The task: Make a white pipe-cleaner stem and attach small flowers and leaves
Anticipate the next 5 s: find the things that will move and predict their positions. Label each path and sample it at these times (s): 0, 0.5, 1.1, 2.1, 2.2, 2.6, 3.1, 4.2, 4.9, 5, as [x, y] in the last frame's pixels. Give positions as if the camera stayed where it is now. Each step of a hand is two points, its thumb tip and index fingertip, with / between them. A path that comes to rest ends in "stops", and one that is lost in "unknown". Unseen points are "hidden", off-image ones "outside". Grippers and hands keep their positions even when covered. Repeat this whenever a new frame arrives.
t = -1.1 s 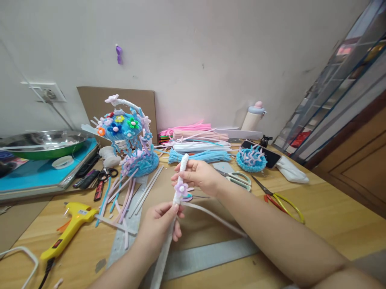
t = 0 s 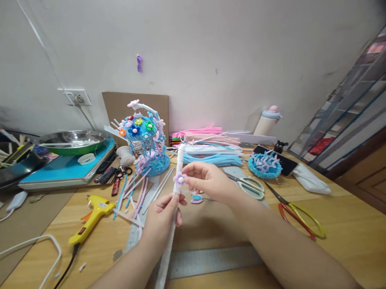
white pipe-cleaner stem with purple flower: [176, 198] [176, 200] [174, 198] [176, 196] [176, 196] [177, 194] [178, 194] [178, 194] [185, 202] [184, 202]
purple pipe-cleaner leaf: [196, 201] [196, 201] [196, 201] [196, 201] [196, 201] [195, 202] [193, 206] [193, 208] [185, 170] [182, 175]
left hand: [182, 194]/[185, 199] [182, 195]/[186, 200] [180, 193]/[183, 197] [182, 192]/[185, 197] [182, 192]/[185, 198] [183, 192]/[185, 198] [183, 194]/[186, 199] [183, 192]/[185, 199] [192, 200]/[193, 211] [191, 200]/[193, 210]
right hand: [182, 180]/[182, 176] [180, 180]/[182, 179] [210, 152]/[210, 156] [200, 199]/[200, 201] [202, 198]/[201, 200] [201, 201]/[198, 203] [199, 205]/[198, 207] [197, 207]/[197, 210] [184, 177]/[187, 175] [182, 178]/[184, 181]

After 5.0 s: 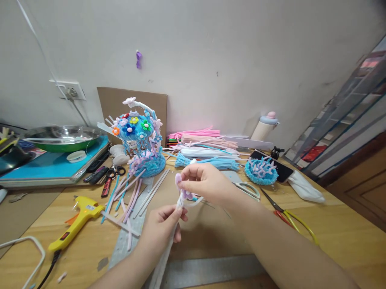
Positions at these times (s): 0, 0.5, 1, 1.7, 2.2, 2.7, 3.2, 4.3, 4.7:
white pipe-cleaner stem with purple flower: [179, 209] [168, 202] [167, 200] [182, 212] [182, 213] [177, 214] [179, 213] [182, 214] [179, 218]
purple pipe-cleaner leaf: [178, 180] [198, 205] [199, 211] [199, 211] [199, 211] [199, 211] [199, 211] hidden hidden
blue pipe-cleaner leaf: hidden hidden hidden [211, 197] [200, 193] [182, 195] [181, 193] [181, 194] [179, 197]
left hand: [186, 206]/[187, 217] [176, 198]/[179, 203] [172, 195]/[176, 199] [187, 211]/[190, 221] [188, 209]/[190, 220] [185, 206]/[190, 216] [187, 207]/[188, 221] [190, 210]/[190, 227] [183, 203]/[180, 204]
right hand: [178, 184]/[180, 186] [199, 204]/[202, 210] [215, 185]/[211, 182] [214, 199]/[215, 199] [198, 198]/[198, 193] [183, 196]/[184, 194] [183, 190]/[183, 185] [182, 206]/[186, 212] [179, 211]/[180, 215]

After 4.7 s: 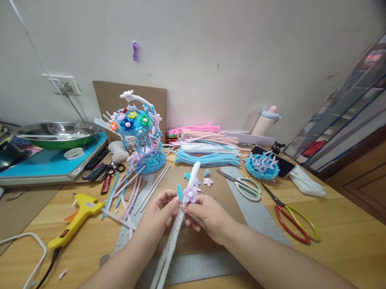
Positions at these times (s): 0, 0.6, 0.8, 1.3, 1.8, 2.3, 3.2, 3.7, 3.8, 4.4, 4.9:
white pipe-cleaner stem with purple flower: [180, 214] [178, 216] [178, 216] [179, 215] [181, 212] [182, 209] [181, 209] [178, 206] [180, 206] stops
blue pipe-cleaner leaf: [180, 193] [176, 195] [177, 194] [180, 199] [181, 196] [183, 197] [192, 201] [191, 195] [192, 195] [197, 193] [199, 191]
left hand: [184, 199]/[181, 199] [183, 202]/[177, 206] [184, 201]/[179, 203] [186, 204]/[184, 208] [180, 201]/[178, 208] [182, 205]/[179, 204] [190, 205]/[187, 218] [186, 201]/[185, 212] [187, 202]/[186, 213] stops
right hand: [180, 206]/[181, 211] [179, 209]/[181, 211] [178, 211]/[180, 213] [182, 202]/[183, 207] [185, 198]/[186, 201] [188, 194]/[188, 197] [184, 203]/[185, 205] [188, 200]/[185, 195] [187, 200]/[185, 198] [190, 196]/[196, 200] [192, 194]/[198, 199]

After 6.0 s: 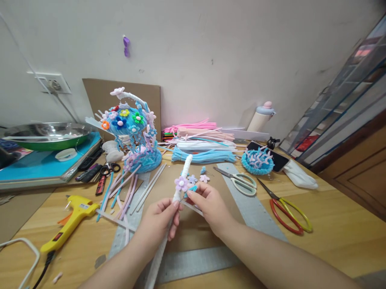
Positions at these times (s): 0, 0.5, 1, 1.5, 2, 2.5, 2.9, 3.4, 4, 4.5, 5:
white pipe-cleaner stem with purple flower: [174, 206] [170, 200] [171, 203] [177, 221] [183, 229] [197, 253] [168, 206] [163, 198] [168, 202] [171, 203] [171, 202]
blue pipe-cleaner leaf: [192, 189] [187, 184] [189, 187] [199, 201] [211, 220] [228, 246] [182, 179] [178, 174] [186, 185] stops
left hand: [182, 200]/[182, 210] [178, 196]/[178, 205] [180, 197]/[177, 213] [185, 219]/[181, 239] [189, 226]/[185, 247] [205, 256]/[189, 282] [175, 201]/[178, 209] [171, 194]/[171, 201] [175, 195]/[175, 198] [178, 197]/[178, 202] [177, 196]/[178, 202]
right hand: [186, 191]/[190, 196] [181, 200]/[180, 199] [186, 209]/[186, 218] [198, 214]/[201, 225] [191, 220]/[202, 237] [199, 239]/[194, 231] [179, 199]/[175, 204] [174, 195]/[176, 201] [180, 188]/[183, 190] [177, 190]/[180, 192] [178, 188]/[180, 192]

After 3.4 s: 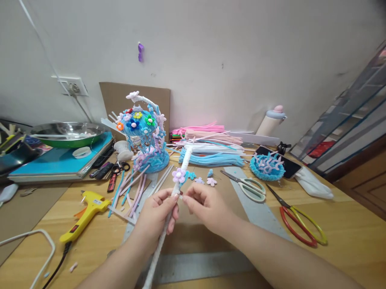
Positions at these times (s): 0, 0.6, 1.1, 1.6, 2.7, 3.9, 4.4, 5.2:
white pipe-cleaner stem with purple flower: [173, 198] [177, 202] stops
blue pipe-cleaner leaf: [188, 175] [196, 186] [197, 188] [198, 187] [195, 186] [192, 189] [190, 188] [196, 189]
right hand: [184, 196]/[186, 201] [190, 189]/[192, 191] [186, 191]/[189, 193] [188, 189]/[189, 193] [188, 191]/[190, 194] [181, 193]/[182, 197] [181, 197]/[185, 197] [196, 204]/[198, 213]

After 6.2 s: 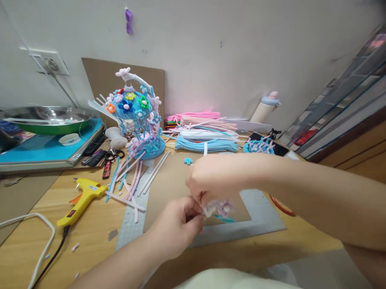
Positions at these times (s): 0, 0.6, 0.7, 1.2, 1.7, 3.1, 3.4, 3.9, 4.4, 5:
white pipe-cleaner stem with purple flower: [204, 214] [186, 196] [183, 190] [190, 192] [205, 222] [194, 182] [193, 183] [190, 179] [186, 180] [220, 219]
blue pipe-cleaner leaf: [225, 218] [211, 187] [205, 179] [192, 177] [242, 234] [212, 155] [212, 156] [207, 156] [207, 164] [270, 231]
left hand: [203, 218]/[205, 224] [193, 191]/[186, 195] [190, 186]/[183, 191] [190, 197]/[191, 200] [211, 220]/[201, 221] [198, 169]/[201, 172] [195, 173]/[199, 172] [198, 170]/[193, 178] [194, 176]/[189, 184] [225, 221]/[215, 224]

